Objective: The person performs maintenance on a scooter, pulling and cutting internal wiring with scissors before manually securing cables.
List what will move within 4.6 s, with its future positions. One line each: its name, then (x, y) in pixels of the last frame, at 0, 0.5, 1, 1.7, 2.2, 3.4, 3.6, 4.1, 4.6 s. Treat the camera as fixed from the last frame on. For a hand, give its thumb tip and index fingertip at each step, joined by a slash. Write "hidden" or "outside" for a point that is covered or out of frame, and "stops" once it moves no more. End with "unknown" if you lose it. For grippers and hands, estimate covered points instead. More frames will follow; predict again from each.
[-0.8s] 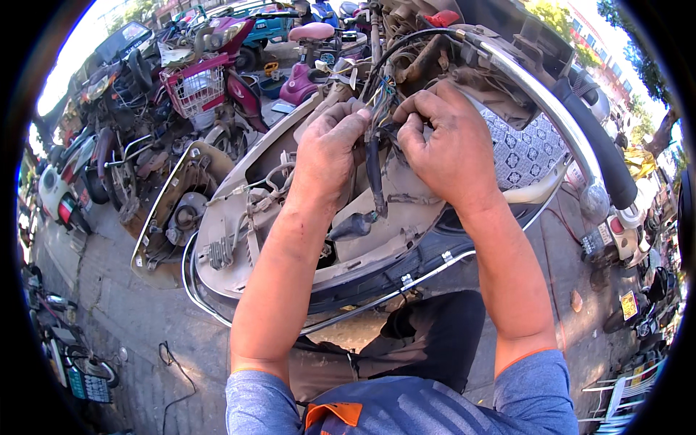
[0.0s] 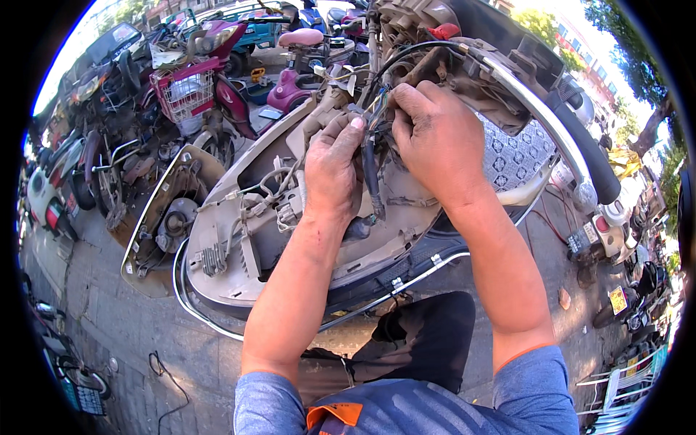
left hand: (356, 120)/(363, 115) (375, 140)/(383, 123) (334, 149)/(342, 139) (264, 354)/(281, 361) (263, 348)/(280, 357) (262, 347)/(283, 352) (263, 345)/(283, 350) stops
right hand: (399, 115)/(396, 103) (390, 128)/(401, 122) (393, 120)/(405, 120) (495, 111)/(514, 109) (498, 112)/(516, 107) (471, 153)/(481, 144) (442, 184)/(444, 178) (414, 208)/(419, 206) (403, 242)/(410, 244)

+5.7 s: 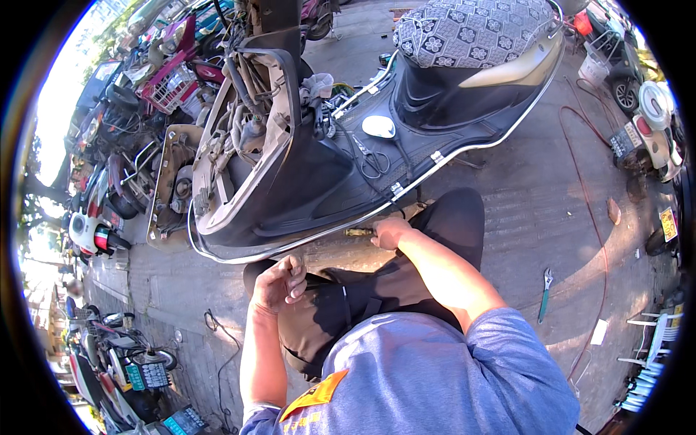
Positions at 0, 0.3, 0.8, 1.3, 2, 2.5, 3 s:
yellow-handled tool with black cord: (361, 231) (380, 244) (406, 249) (431, 253) (399, 218) (366, 233) (366, 233)
left hand: (283, 263)/(295, 271) (351, 250)/(348, 252) (391, 264)/(393, 255) (421, 261)/(423, 250) (390, 229)/(382, 225) (382, 237)/(374, 235) (383, 243)/(375, 240)
right hand: (374, 241)/(381, 233) (383, 260)/(390, 253) (411, 286)/(415, 284) (416, 283)/(420, 280) (413, 221)/(413, 210) (407, 180)/(399, 164) (405, 180)/(402, 164)

